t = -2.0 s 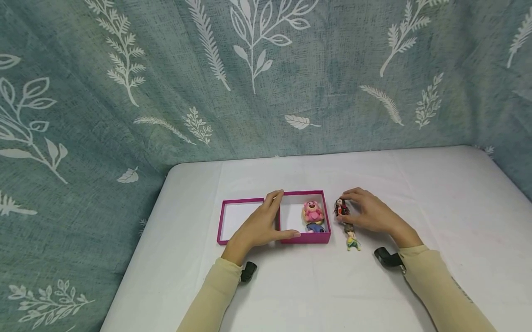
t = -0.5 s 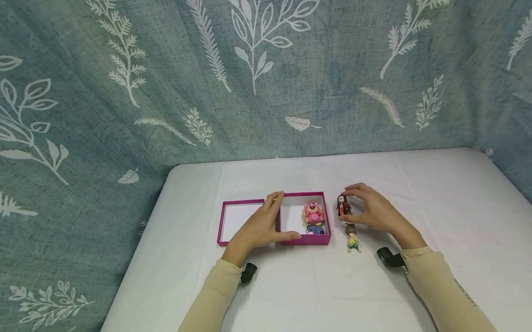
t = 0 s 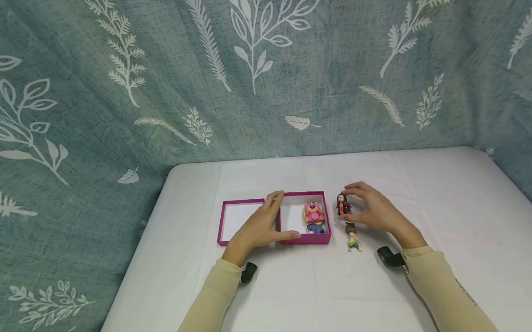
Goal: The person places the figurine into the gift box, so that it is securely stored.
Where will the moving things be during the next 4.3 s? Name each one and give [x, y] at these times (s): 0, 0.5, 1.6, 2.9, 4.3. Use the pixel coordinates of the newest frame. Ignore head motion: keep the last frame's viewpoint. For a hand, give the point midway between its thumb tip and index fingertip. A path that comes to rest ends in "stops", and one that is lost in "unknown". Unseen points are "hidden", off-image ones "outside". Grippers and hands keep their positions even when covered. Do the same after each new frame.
dark-haired figurine in red and black: [343, 205] [341, 204] [334, 205] [299, 208] [290, 212]
right hand: [345, 204] [343, 203] [336, 204] [302, 207] [293, 211]

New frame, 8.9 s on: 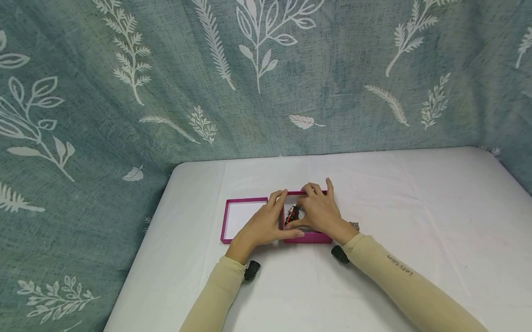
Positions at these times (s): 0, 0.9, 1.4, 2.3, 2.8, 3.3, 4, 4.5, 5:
right hand: [299, 218] [305, 218] [305, 219] [322, 211] [353, 224] [359, 230] [356, 234] [356, 233] [355, 229]

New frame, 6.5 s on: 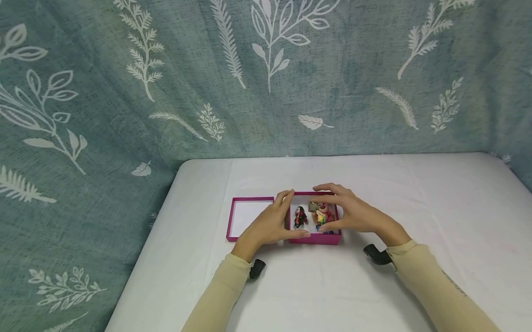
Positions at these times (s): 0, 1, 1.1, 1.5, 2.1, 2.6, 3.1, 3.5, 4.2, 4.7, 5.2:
yellow and green figurine: [318, 215] [304, 218] [304, 219] [302, 221] [302, 223] [301, 223] [301, 223] [302, 224] [303, 229] stops
right hand: [319, 214] [306, 220] [306, 220] [306, 222] [305, 222] [304, 222] [304, 221] [305, 222] [309, 227] [308, 228] [306, 222]

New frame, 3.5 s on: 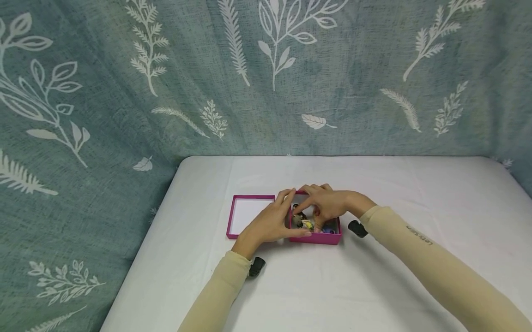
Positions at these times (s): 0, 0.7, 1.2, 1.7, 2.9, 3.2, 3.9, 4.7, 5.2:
magenta box lid with white interior: [252, 216] [252, 216] [252, 216] [252, 216] [252, 216] [252, 216] [252, 217] [255, 207] [293, 209]
left hand: [307, 209] [306, 208] [306, 208] [307, 208] [264, 204] [254, 210] [254, 213] [255, 203] [290, 205]
right hand: [306, 222] [310, 227] [309, 227] [307, 222] [280, 220] [274, 223] [278, 225] [285, 212] [326, 208]

